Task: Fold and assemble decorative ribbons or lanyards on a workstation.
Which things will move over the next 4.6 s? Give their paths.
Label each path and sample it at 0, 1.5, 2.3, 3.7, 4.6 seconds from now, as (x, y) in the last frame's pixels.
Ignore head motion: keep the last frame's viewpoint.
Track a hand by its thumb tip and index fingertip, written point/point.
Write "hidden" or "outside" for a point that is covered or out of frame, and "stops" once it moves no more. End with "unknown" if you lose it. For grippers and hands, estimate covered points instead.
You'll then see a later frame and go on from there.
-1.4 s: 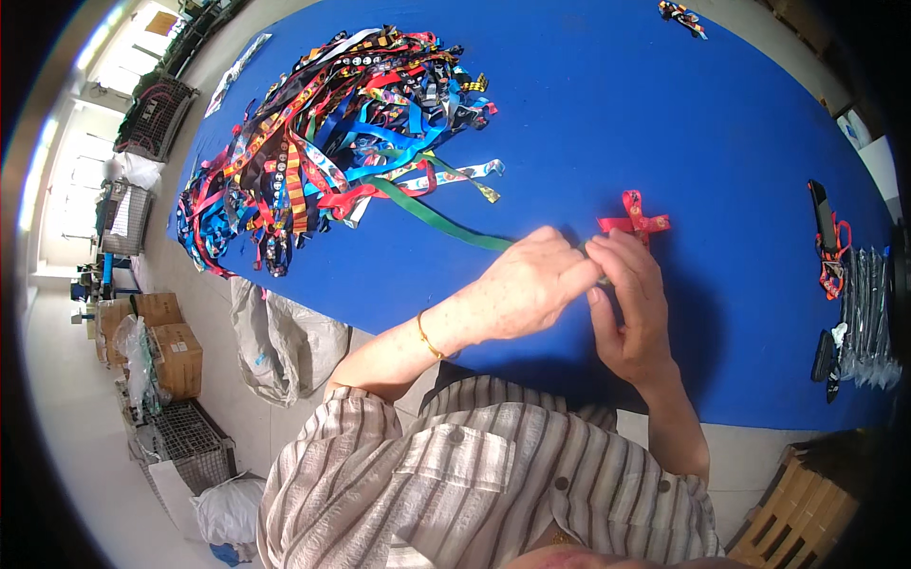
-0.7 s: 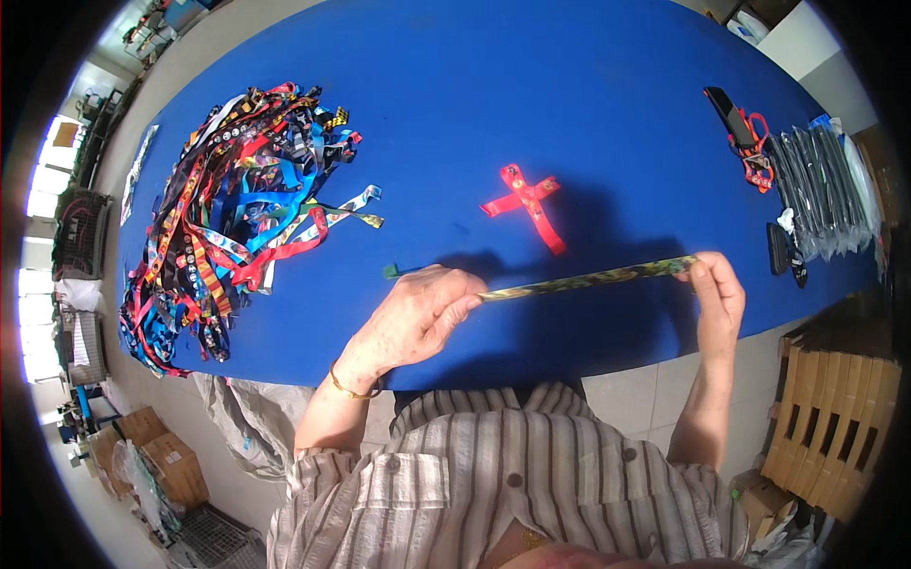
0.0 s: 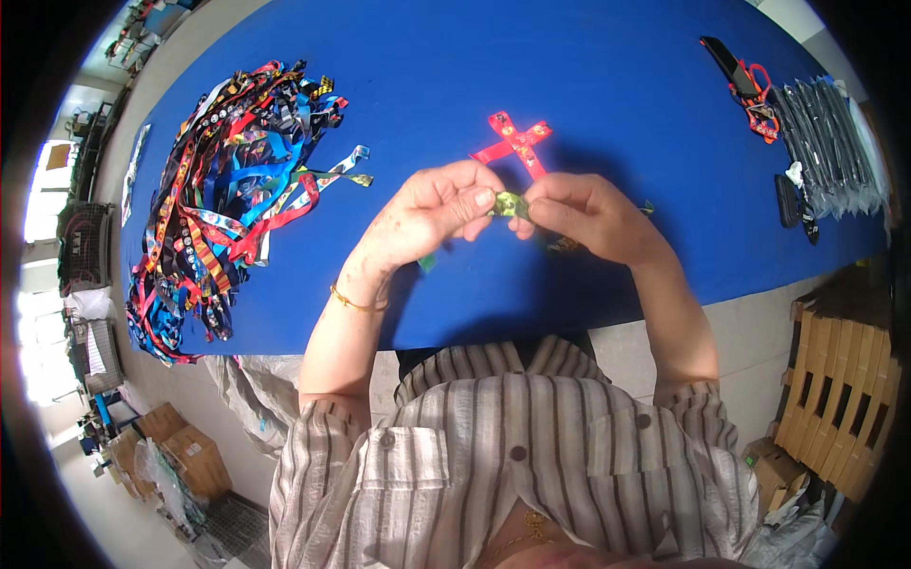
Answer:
green patterned ribbon: (510, 206) (512, 165) (485, 147) (456, 165) (499, 163)
left hand: (497, 191)/(502, 209) (489, 158)/(500, 153) (489, 158)/(490, 175) (419, 120)/(439, 136) (483, 148)/(494, 163)
right hand: (533, 213)/(524, 221) (526, 172)/(493, 170) (496, 174)/(475, 150) (523, 162)/(508, 156) (515, 153)/(506, 176)

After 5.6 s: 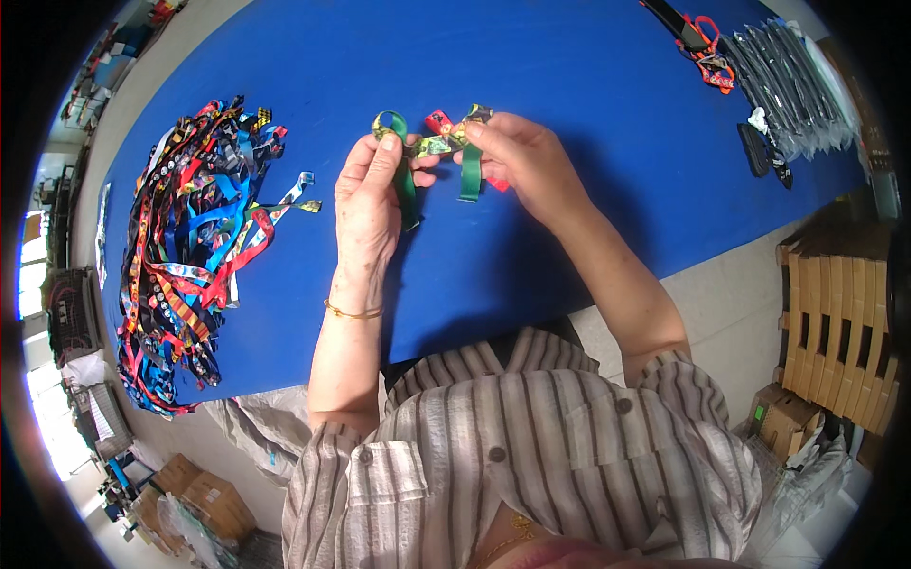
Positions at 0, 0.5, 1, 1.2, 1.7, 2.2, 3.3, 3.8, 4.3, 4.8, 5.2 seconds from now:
green patterned ribbon: (433, 145) (429, 157) (433, 160) (435, 159) (431, 148) (420, 155) (416, 166) (416, 166) (423, 167) (442, 155) (451, 174)
left hand: (390, 135)/(406, 136) (382, 136)/(407, 137) (399, 133)/(421, 138) (401, 130)/(424, 134) (389, 126)/(412, 119) (391, 133)/(407, 116) (398, 141)/(401, 135) (391, 141)/(387, 144) (394, 142)/(412, 120) (426, 149)/(440, 132) (444, 159)/(445, 156)
right hand: (471, 127)/(460, 139) (475, 128)/(460, 142) (457, 140)/(439, 158) (461, 140)/(447, 158) (461, 117)/(452, 128) (445, 121)/(447, 133) (447, 133)/(447, 151) (449, 131)/(451, 149) (449, 133)/(451, 148) (447, 150)/(455, 159) (453, 152)/(459, 163)

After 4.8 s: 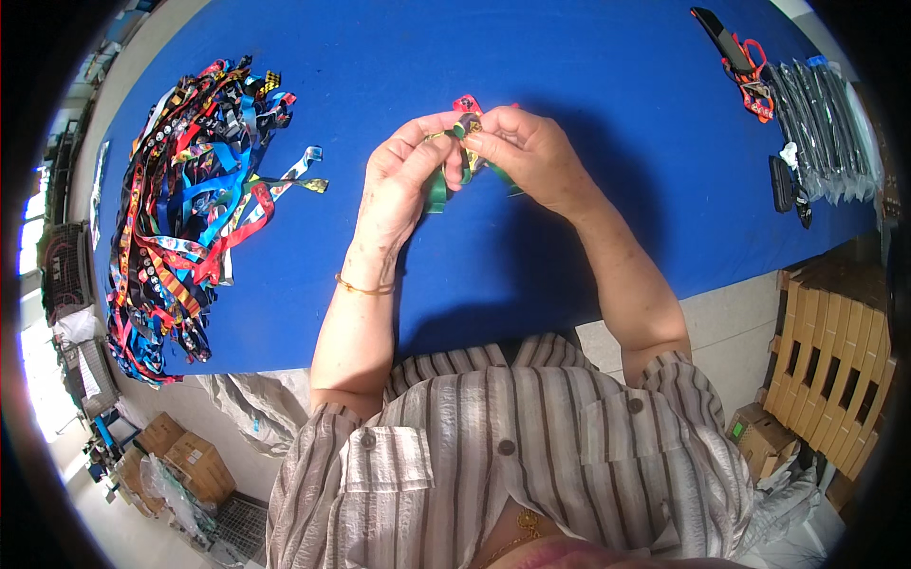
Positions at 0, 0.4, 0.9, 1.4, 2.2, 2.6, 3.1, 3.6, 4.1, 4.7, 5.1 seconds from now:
green patterned ribbon: (464, 145) (473, 168) (483, 172) (448, 164) (467, 161) (470, 158) (464, 153) (477, 163) (479, 136) (476, 137) (471, 139)
left hand: (448, 138)/(464, 120) (467, 151)/(467, 147) (477, 161)/(473, 156) (439, 142)/(437, 147) (458, 166)/(434, 161) (464, 169)/(438, 164) (452, 152)/(433, 157) (467, 162)/(462, 171) (464, 154)/(454, 145) (452, 151)/(462, 126) (461, 145)/(460, 110)
right hand: (470, 140)/(478, 151) (478, 146)/(481, 157) (477, 134)/(478, 146) (477, 159)/(472, 152) (474, 183)/(478, 153) (475, 179)/(479, 146) (473, 147)/(473, 139) (478, 138)/(477, 154) (514, 100)/(518, 102) (506, 109)/(513, 106) (502, 110)/(502, 114)

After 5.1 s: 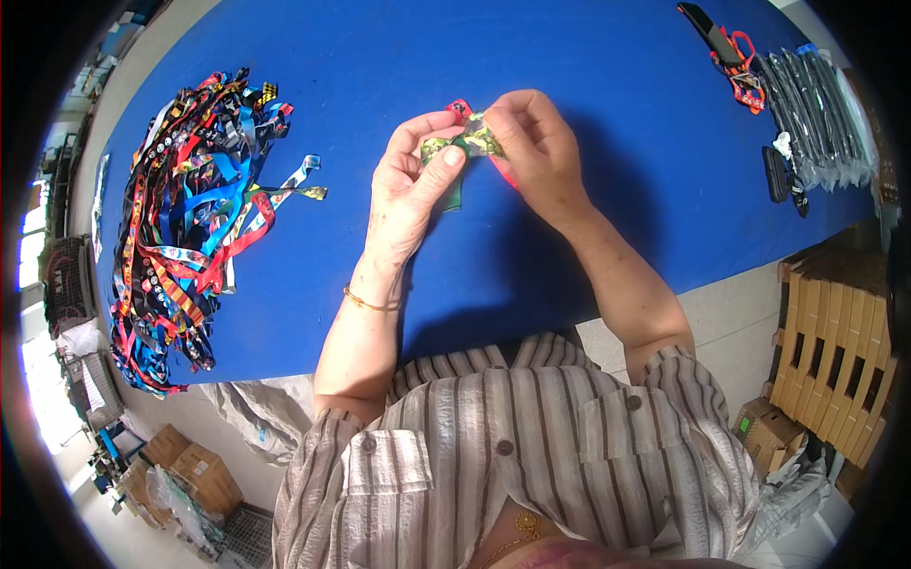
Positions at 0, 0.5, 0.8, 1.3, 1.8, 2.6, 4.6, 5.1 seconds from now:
left hand: (453, 148)/(452, 115) (445, 137)/(460, 128) (444, 140)/(459, 137) (446, 140)/(459, 142) (449, 142)/(453, 143) (438, 140)/(442, 146) (459, 151)/(449, 145) (463, 155)/(463, 138)
right hand: (492, 113)/(493, 117) (491, 109)/(489, 117) (481, 120)/(480, 120) (474, 136)/(477, 136) (489, 121)/(494, 114) (461, 150)/(460, 150) (478, 137)/(477, 144) (473, 135)/(463, 143)

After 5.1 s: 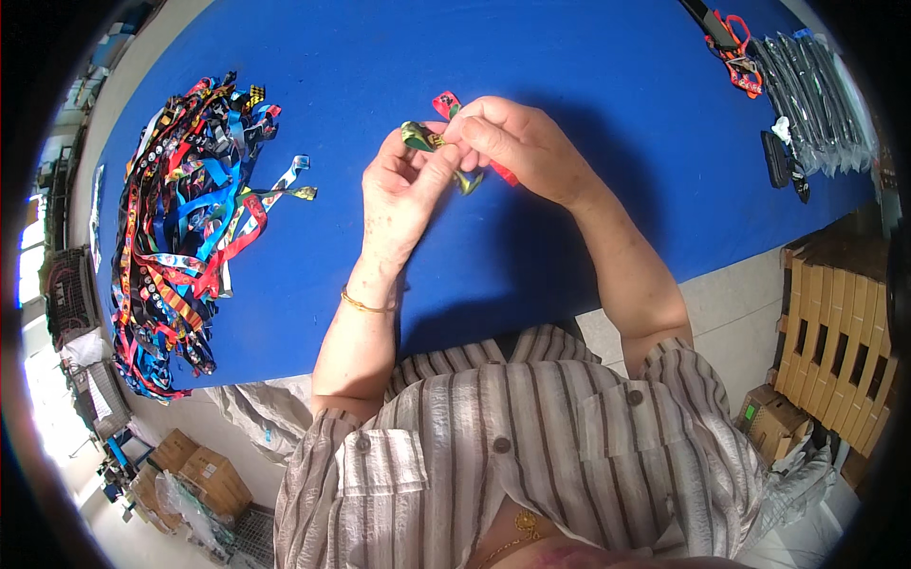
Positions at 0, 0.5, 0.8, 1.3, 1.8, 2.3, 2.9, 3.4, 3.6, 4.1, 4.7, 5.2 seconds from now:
green patterned ribbon: (438, 147) (449, 148) (441, 138) (446, 148) (473, 176) (475, 163) (461, 143) (459, 146) (448, 145) (445, 146) (450, 137) (477, 160)
left hand: (452, 148)/(452, 130) (434, 139)/(449, 127) (437, 143)/(452, 136) (429, 137)/(436, 137) (477, 168)/(477, 175) (474, 158)/(473, 172) (443, 147)/(458, 149) (434, 142)/(445, 137) (427, 143)/(435, 144) (405, 132)/(434, 150) (393, 130)/(431, 152) (438, 160)/(462, 152)
right hand: (460, 127)/(452, 136) (464, 122)/(460, 123) (462, 123)/(462, 126) (467, 136)/(478, 144) (463, 153)/(469, 152) (471, 124)/(471, 131) (488, 119)/(464, 113) (482, 122)/(463, 112) (477, 129)/(466, 121) (472, 125)/(462, 129) (480, 111)/(458, 127) (504, 144)/(509, 157)

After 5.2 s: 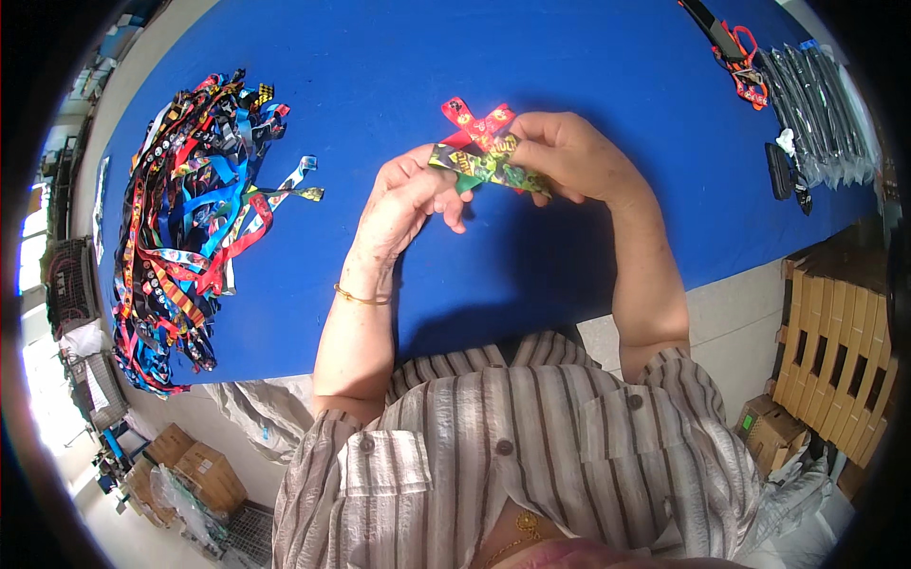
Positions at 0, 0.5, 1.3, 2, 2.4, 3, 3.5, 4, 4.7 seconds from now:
green patterned ribbon: (484, 166) (483, 140) (476, 139) (476, 133) (512, 104) (546, 96) (546, 93) (542, 65) (540, 42)
red ribbon bow: (474, 129) (474, 129) (474, 129) (478, 134) (510, 108) (550, 107) (556, 102) (550, 60) outside
left hand: (445, 166)/(469, 158) (465, 140)/(458, 155) (463, 132)/(453, 148) (462, 127)/(453, 142) (429, 109)/(431, 116) (430, 112)/(433, 112) (428, 107)/(428, 110) (476, 59)/(476, 63) (472, 23)/(474, 29)
right hand: (511, 151)/(515, 165) (510, 133)/(521, 149) (488, 129)/(509, 102) (487, 130)/(493, 116) (530, 104)/(539, 98) (561, 101)/(572, 97) (555, 94)/(564, 92) (555, 68)/(560, 65) (557, 48)/(562, 39)

